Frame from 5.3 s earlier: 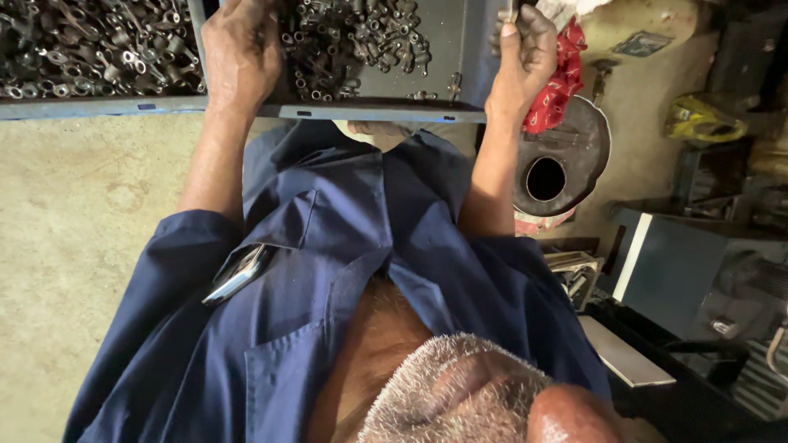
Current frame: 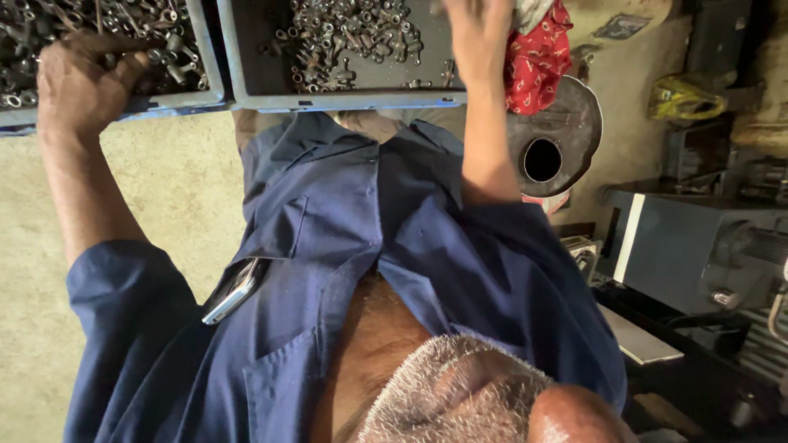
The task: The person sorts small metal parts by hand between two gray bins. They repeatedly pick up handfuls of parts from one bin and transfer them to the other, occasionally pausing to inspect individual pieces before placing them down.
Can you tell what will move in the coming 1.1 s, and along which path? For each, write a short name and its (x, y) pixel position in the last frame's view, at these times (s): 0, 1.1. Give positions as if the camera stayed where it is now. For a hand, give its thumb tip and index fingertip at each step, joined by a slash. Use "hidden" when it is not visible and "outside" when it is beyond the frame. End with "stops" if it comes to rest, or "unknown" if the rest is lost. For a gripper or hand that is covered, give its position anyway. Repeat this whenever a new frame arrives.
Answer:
thin metal rod: (98, 16) (284, 19)
handful of small metal parts: (113, 58) (299, 67)
left hand: (141, 64)/(133, 45) (259, 50)/(266, 51)

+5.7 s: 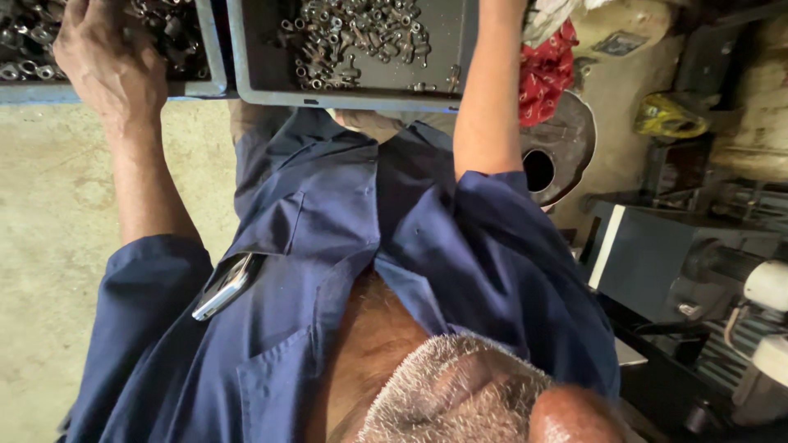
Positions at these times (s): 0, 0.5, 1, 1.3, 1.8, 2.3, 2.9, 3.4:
handful of small metal parts: hidden hidden hidden hidden outside (317, 22) (500, 20) (475, 26)

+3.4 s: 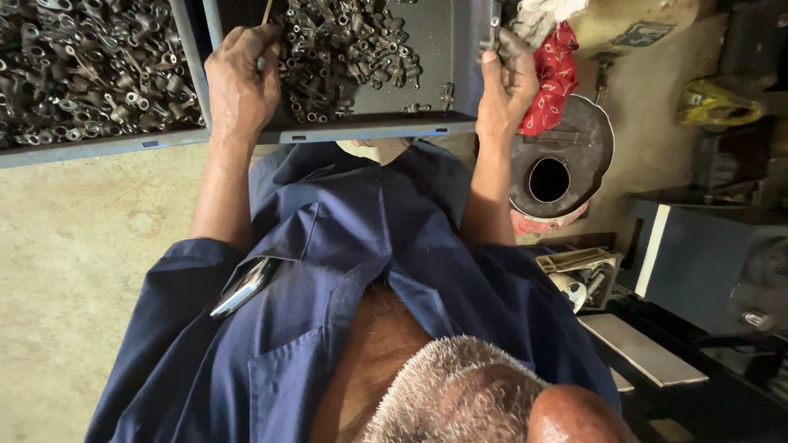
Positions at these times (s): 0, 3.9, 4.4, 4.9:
thin metal rod: (267, 12) hidden hidden (83, 39)
left hand: (271, 47)/(274, 31) (127, 77)/(133, 62) (104, 62)/(113, 62) (110, 71)/(107, 80)

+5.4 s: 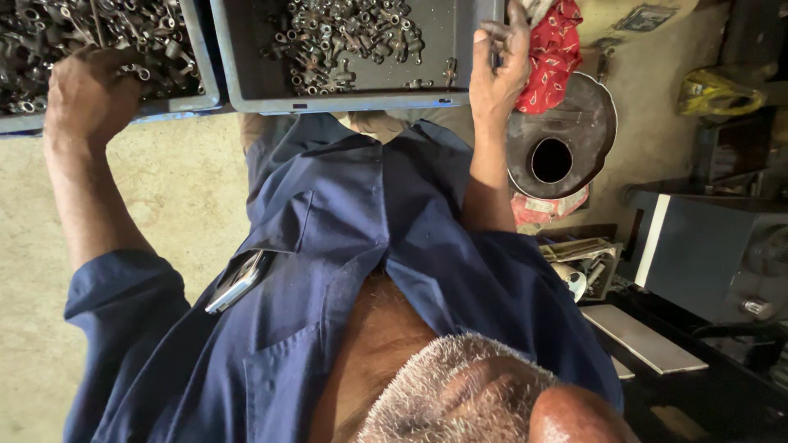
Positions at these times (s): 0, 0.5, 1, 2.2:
handful of small metal parts: hidden (125, 66) (105, 55) (524, 12)
left hand: (122, 84)/(136, 55) (145, 73)/(138, 64) (156, 42)/(142, 35) (279, 14)/(284, 3)
right hand: (483, 34)/(507, 11) (477, 33)/(484, 18) (391, 47)/(389, 26) (508, 18)/(525, 4)

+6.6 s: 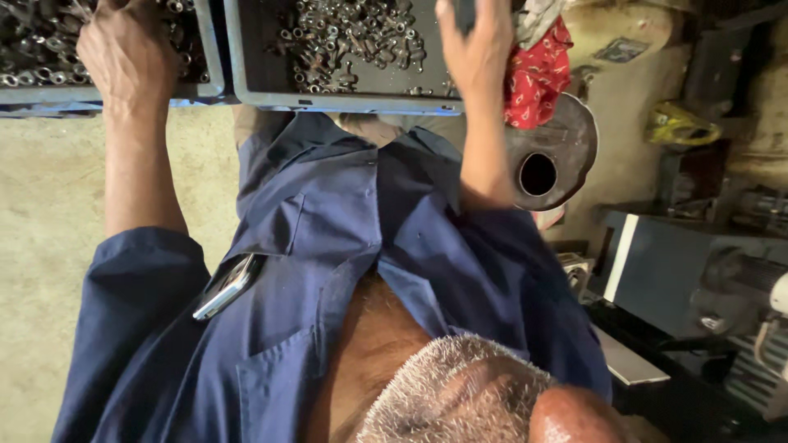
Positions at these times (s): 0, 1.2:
left hand: (145, 23)/(153, 11) (320, 72)/(320, 60)

